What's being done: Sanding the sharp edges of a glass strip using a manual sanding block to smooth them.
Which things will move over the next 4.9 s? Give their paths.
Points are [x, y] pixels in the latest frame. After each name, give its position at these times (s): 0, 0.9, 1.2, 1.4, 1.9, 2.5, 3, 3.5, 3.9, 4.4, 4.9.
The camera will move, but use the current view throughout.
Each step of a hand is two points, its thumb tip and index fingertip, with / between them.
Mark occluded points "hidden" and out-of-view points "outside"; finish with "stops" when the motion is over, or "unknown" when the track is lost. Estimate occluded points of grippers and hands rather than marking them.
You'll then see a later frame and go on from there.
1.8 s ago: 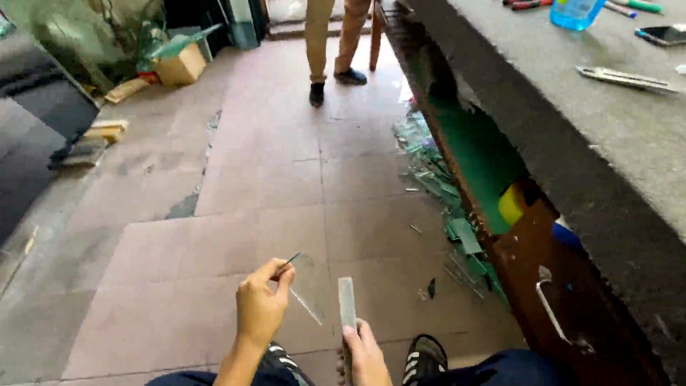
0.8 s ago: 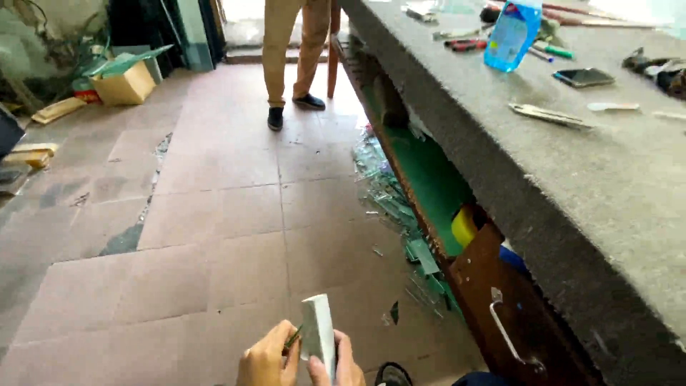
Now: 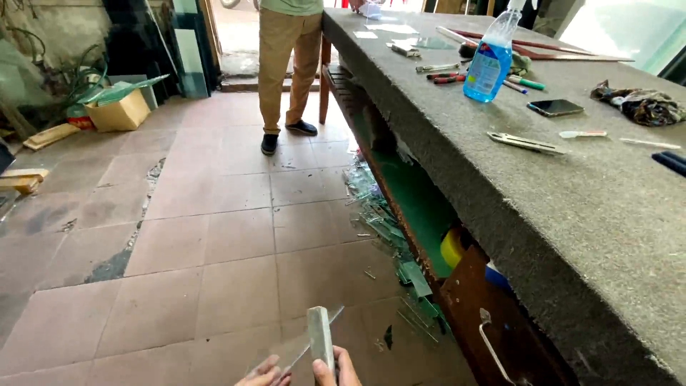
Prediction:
clear curved glass strip: [294, 348] [291, 340] [292, 341] [289, 340] [284, 338] [275, 338] [274, 340] [283, 346] [299, 353] [292, 355] [261, 344]
grey sanding block: [322, 347] [312, 372] [322, 359] [342, 336] [340, 334] [345, 334] [325, 354] [308, 374] [326, 365] [314, 379] [345, 348]
left hand: [268, 372]/[275, 361] [278, 359]/[288, 344] [271, 361]/[283, 344] [264, 351]/[277, 338] [256, 349]/[266, 336] [249, 347]/[258, 337] [248, 350]/[259, 338] [265, 360]/[275, 344] [286, 367]/[293, 348] [280, 365]/[289, 348] [230, 349]/[245, 340]
right hand: [317, 363]/[318, 357] [305, 374]/[309, 361] [316, 365]/[324, 352] [333, 344]/[349, 336] [332, 343]/[348, 333] [336, 340]/[354, 331] [317, 358]/[332, 340] [301, 377]/[304, 368] [318, 367]/[316, 365] [307, 382]/[311, 365] [337, 348]/[345, 346]

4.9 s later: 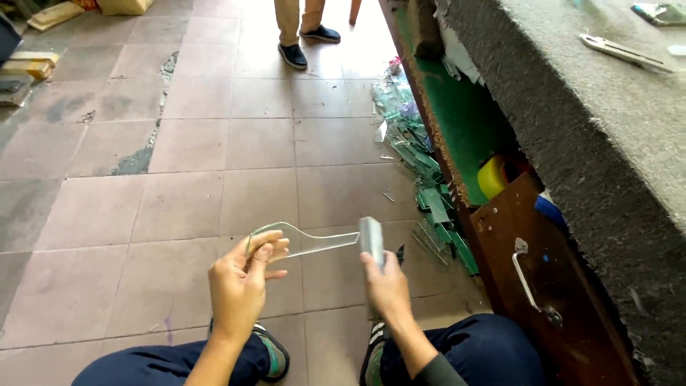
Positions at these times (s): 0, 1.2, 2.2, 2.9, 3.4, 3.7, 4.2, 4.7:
clear curved glass strip: [296, 242] [317, 252] [222, 317] [283, 317] [306, 280] [298, 286] [279, 339] [278, 360]
grey sanding block: [372, 257] [343, 277] [341, 269] [312, 278] [332, 259] [329, 267] [323, 283] [311, 292]
left hand: [266, 243]/[280, 236] [299, 258]/[309, 247] [233, 233]/[237, 249] [290, 268]/[296, 290] [322, 262]/[329, 285] [314, 263]/[307, 289] [301, 264]/[299, 297] [304, 274]/[297, 300]
right hand: [365, 256]/[371, 255] [337, 277]/[341, 267] [341, 277]/[337, 265] [315, 306]/[315, 272] [331, 284]/[337, 260] [326, 292]/[333, 264] [325, 306]/[327, 279] [312, 318]/[320, 283]

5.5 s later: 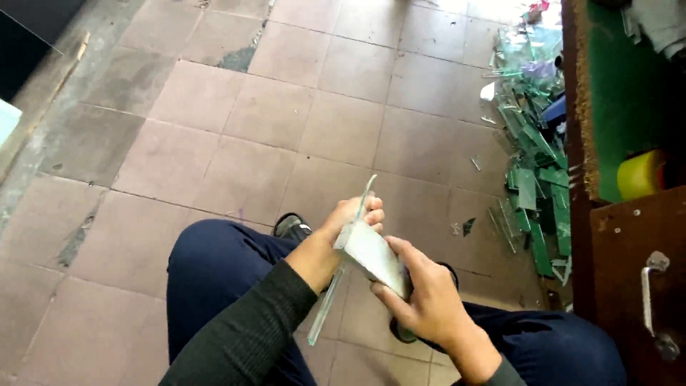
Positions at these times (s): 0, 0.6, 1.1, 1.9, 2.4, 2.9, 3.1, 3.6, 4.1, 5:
clear curved glass strip: [343, 257] [374, 248] [384, 230] [390, 221] [384, 209] [392, 185] [393, 168] [398, 173] [424, 186] [353, 177]
grey sanding block: [375, 261] [418, 219] [426, 214] [440, 219] [450, 217] [463, 210] [479, 208] [420, 231] [486, 199] [438, 218]
left hand: [377, 200]/[373, 206] [396, 227]/[385, 239] [388, 212]/[386, 234] [386, 189]/[370, 217] [380, 187]/[366, 206] [360, 181]/[364, 178] [376, 192]/[373, 183] [389, 209]/[387, 187] [397, 198]/[397, 208] [384, 195]/[365, 180]
right hand: [376, 294]/[384, 248] [413, 246]/[425, 213] [424, 240]/[432, 213] [434, 227]/[438, 225] [445, 223]/[451, 222] [456, 223]/[460, 218] [470, 223]/[471, 211] [416, 254]/[431, 223] [471, 222]/[493, 201] [425, 243]/[449, 214]

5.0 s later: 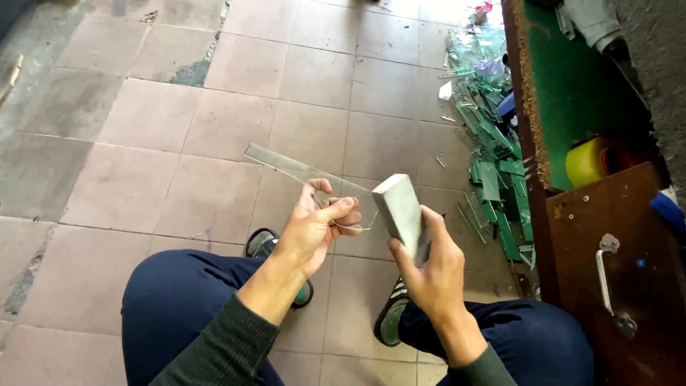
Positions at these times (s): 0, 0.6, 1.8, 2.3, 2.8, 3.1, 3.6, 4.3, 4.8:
clear curved glass strip: [316, 187] [320, 176] [288, 149] [326, 183] [349, 186] [373, 206] [374, 206] [317, 207] [296, 190]
grey sanding block: [403, 220] [418, 245] hidden [377, 255] [430, 218] [433, 216] [438, 222] [419, 219] [416, 222]
left hand: [349, 202]/[329, 189] [357, 198]/[332, 186] [333, 190]/[320, 147] [338, 180]/[346, 167] [348, 198]/[350, 198] [364, 216]/[364, 219] [362, 217]/[361, 221] [339, 205]/[356, 201] [315, 191]/[335, 192]
right hand: [393, 246]/[413, 215] [428, 227]/[398, 235] unknown

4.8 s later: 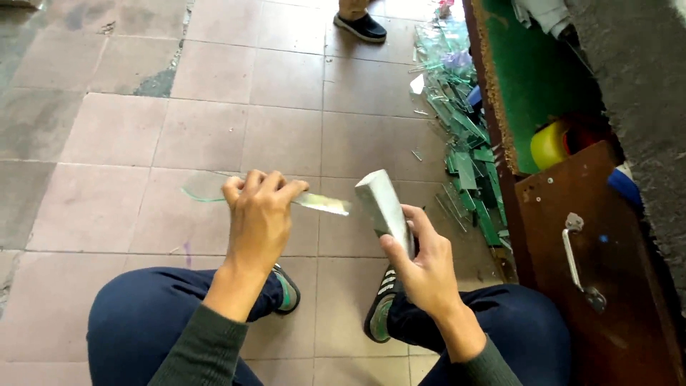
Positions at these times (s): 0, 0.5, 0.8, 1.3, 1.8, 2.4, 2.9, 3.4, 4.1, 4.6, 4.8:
clear curved glass strip: [266, 194] [278, 199] [274, 198] [273, 195] [280, 198] [272, 196] [275, 202] [257, 203] [257, 199] [262, 199] [263, 199]
grey sanding block: [386, 216] [384, 217] [392, 212] [382, 221] [389, 212] [394, 210] [378, 219] [367, 214] [371, 217] stops
left hand: [286, 194]/[306, 192] [331, 211]/[308, 207] [328, 209]/[309, 200] [330, 207]/[311, 199] [333, 211]/[314, 206] [334, 213]/[313, 201] [334, 217]/[312, 189] [330, 209]/[309, 202] [331, 211]/[309, 205] [328, 212]/[305, 202] [327, 206]/[306, 201]
right hand: [384, 240]/[391, 214] [387, 242]/[391, 215] [390, 234]/[400, 209] [380, 254]/[392, 215] [383, 237]/[395, 211] [390, 237]/[400, 209] [379, 250]/[390, 213] [366, 245]/[377, 211] [369, 246]/[383, 210] [370, 237]/[386, 208] [369, 234]/[386, 209]

